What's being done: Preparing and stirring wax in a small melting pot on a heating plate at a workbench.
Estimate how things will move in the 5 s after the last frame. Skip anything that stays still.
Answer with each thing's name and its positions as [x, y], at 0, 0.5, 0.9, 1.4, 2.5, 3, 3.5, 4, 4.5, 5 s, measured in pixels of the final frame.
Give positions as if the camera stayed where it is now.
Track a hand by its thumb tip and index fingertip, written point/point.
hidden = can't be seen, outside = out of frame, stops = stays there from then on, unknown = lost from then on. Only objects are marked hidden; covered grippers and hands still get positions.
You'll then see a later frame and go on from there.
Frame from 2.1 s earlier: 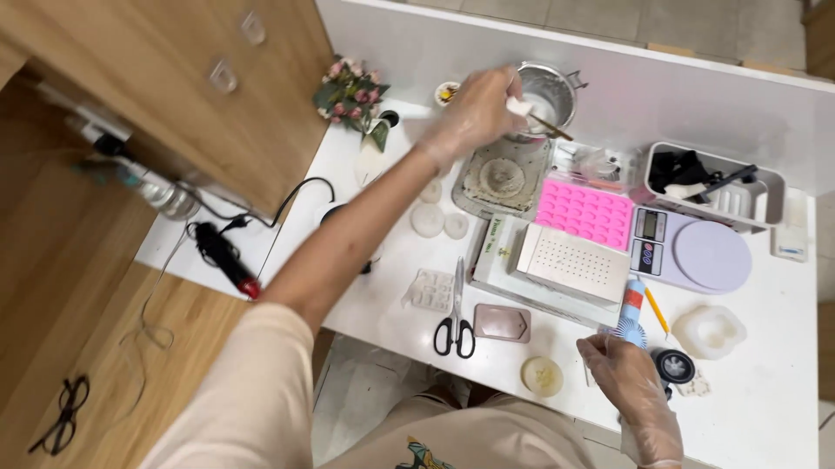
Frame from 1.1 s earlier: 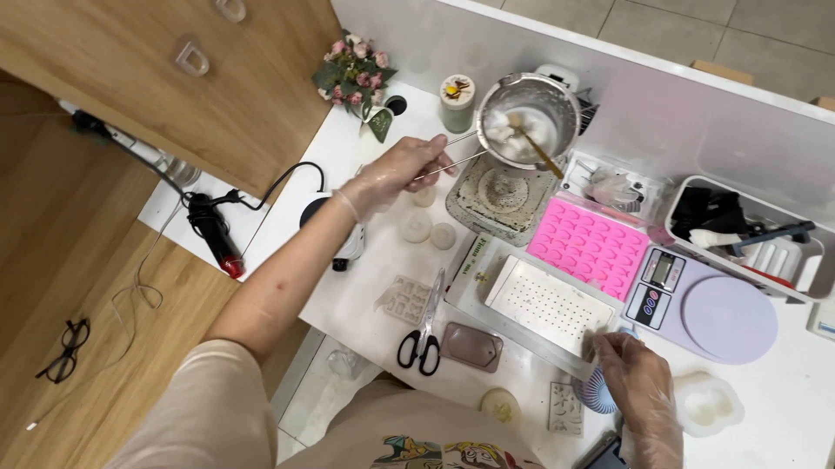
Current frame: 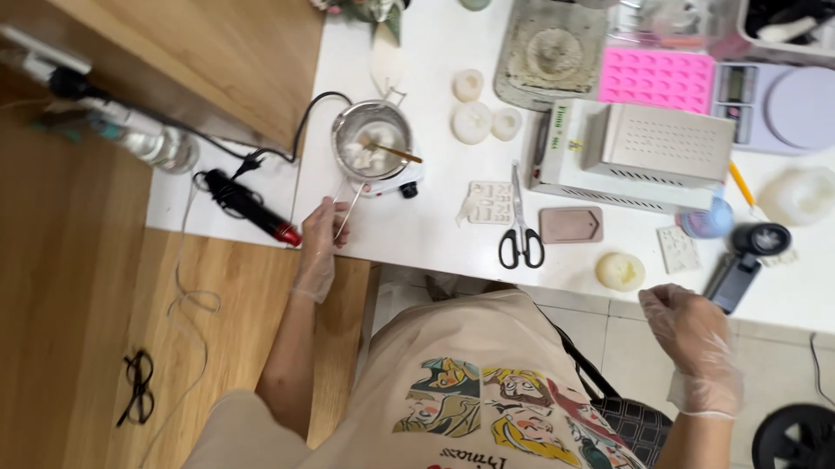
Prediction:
steel melting pot with wire handle: [372, 141] [385, 152] [385, 152] [385, 152] [385, 152] [385, 152] [396, 156] stops
gold stirring spoon: [393, 151] [407, 160] [407, 160] [407, 160] [407, 160] [403, 170] [397, 148] [389, 127] [385, 136] [401, 135]
left hand: [330, 199]/[350, 213] [422, 233]/[415, 219] [468, 219]/[462, 209] [479, 223]/[471, 220] [349, 268]/[338, 258] [353, 249]/[317, 233] [369, 234]/[346, 207] stops
right hand: [645, 295]/[653, 295] [623, 309]/[630, 313] [666, 311]/[673, 314] [647, 255]/[651, 257] [521, 213]/[535, 203] [421, 175]/[432, 191] [420, 154]/[419, 147] [411, 127]/[404, 118] [395, 131]/[398, 128] [406, 114]/[416, 123]

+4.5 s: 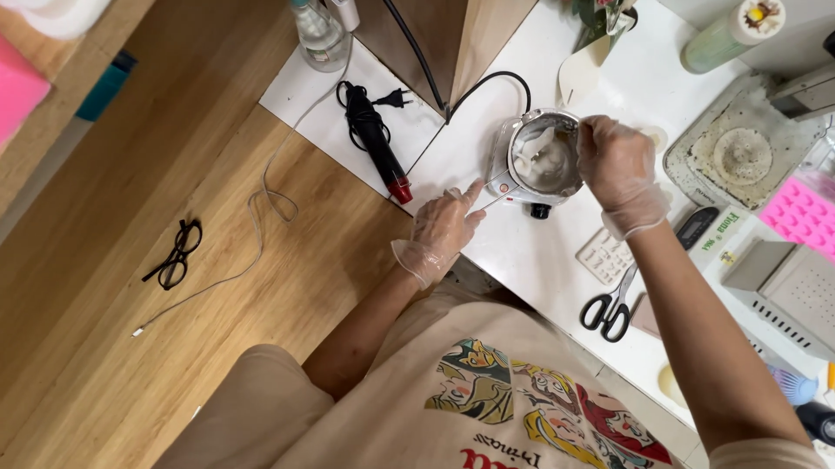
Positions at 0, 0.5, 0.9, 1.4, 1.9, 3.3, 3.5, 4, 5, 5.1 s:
gold stirring spoon: [569, 132] [581, 139] [574, 138] [577, 153] [577, 168] [577, 147] [578, 154] [574, 174] [587, 172] [588, 175]
right hand: [580, 132]/[585, 131] [601, 121]/[602, 135] [582, 124]/[587, 135] [593, 116]/[601, 136] [601, 149]/[594, 167] [587, 143]/[589, 144] [589, 146]/[597, 161] [594, 153]/[586, 175] [606, 159]/[598, 174] [610, 160]/[600, 173]

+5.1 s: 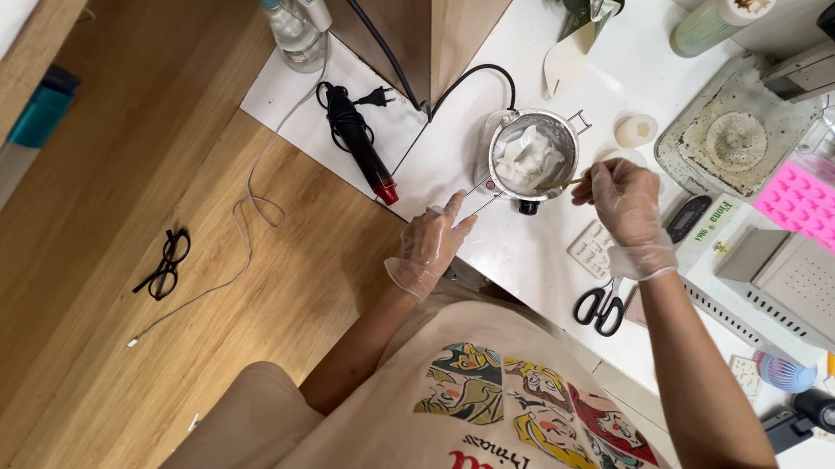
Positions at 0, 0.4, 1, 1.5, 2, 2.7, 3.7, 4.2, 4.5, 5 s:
gold stirring spoon: [571, 182] [559, 192] [555, 195] [563, 182] [556, 193] [553, 194] [537, 194] [532, 182] [541, 182] [530, 161]
right hand: [594, 166]/[584, 179] [593, 180]/[576, 191] [578, 179]/[564, 190] [577, 173]/[581, 184] [567, 188]/[555, 197] [568, 190]/[559, 201] [560, 188]/[547, 196] [566, 186]/[548, 185] [567, 190]/[554, 191] [539, 181]/[535, 202]

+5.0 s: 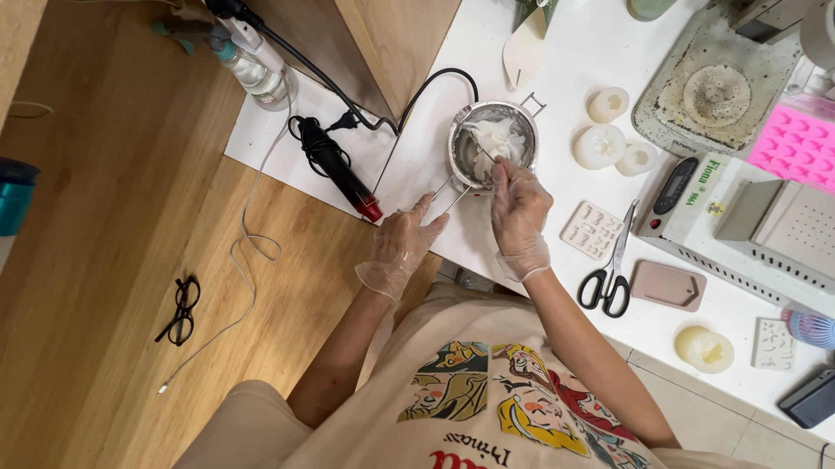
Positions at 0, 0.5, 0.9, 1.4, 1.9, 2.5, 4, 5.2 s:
gold stirring spoon: [484, 151] [475, 140] [491, 140] [498, 146] [522, 140] [516, 129] [494, 111] [516, 148]
left hand: [445, 220]/[427, 196] [444, 219]/[427, 195] [445, 217]/[427, 193] [445, 219]/[428, 195] [445, 218]/[428, 194] [446, 219]/[430, 195] [445, 223]/[430, 195] [461, 211]/[442, 193]
right hand: [495, 169]/[498, 191] [479, 157]/[477, 149] [509, 151]/[518, 173] [514, 149]/[519, 172] [542, 143]/[542, 141] [540, 110]/[539, 114] [503, 99]/[496, 99] [516, 178]/[527, 176]

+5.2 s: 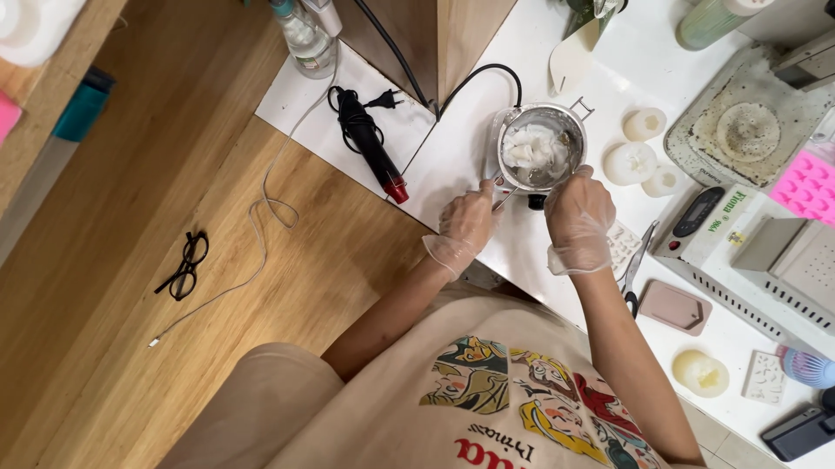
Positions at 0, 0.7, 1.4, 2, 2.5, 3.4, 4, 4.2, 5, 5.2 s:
gold stirring spoon: [570, 155] [574, 157] [573, 153] [582, 154] [584, 150] [589, 135] [582, 131] [588, 144] [585, 171] [576, 147]
left hand: [502, 209]/[486, 188] [500, 211]/[488, 191] [495, 210]/[489, 190] [495, 210]/[488, 195] [494, 209]/[487, 195] [499, 212]/[486, 188] [504, 211]/[491, 191] [504, 211]/[492, 197] [508, 214]/[492, 209] [520, 222]/[496, 231]
right hand: [565, 185]/[576, 184] [570, 187]/[585, 186] [573, 173]/[588, 170] [587, 148]/[595, 143] [587, 154]/[592, 151] [601, 143]/[604, 148] [608, 141]/[631, 158] [617, 161]/[626, 161] [605, 177]/[610, 188] [606, 158]/[628, 175]

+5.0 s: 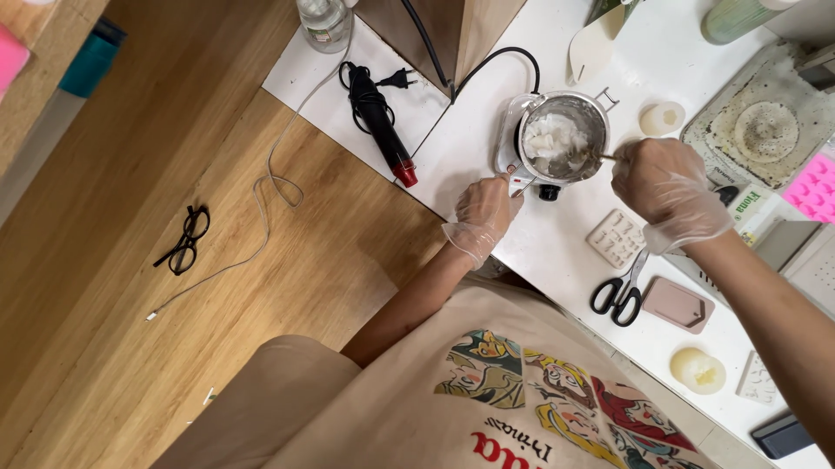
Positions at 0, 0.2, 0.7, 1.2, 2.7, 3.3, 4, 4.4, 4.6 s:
gold stirring spoon: [604, 156] [596, 132] [591, 129] [597, 149] [594, 138] [595, 158] [592, 157] [598, 153] [592, 167]
left hand: [522, 199]/[504, 192] [534, 206]/[508, 215] [552, 206]/[547, 226] [551, 206]/[543, 226] stops
right hand: [625, 163]/[629, 175] [626, 144]/[647, 162] [615, 144]/[637, 148] [625, 176]/[634, 172] [614, 159]/[630, 163] [627, 180]/[635, 189] [626, 174]/[637, 186] [623, 160]/[642, 182] [624, 174]/[641, 192]

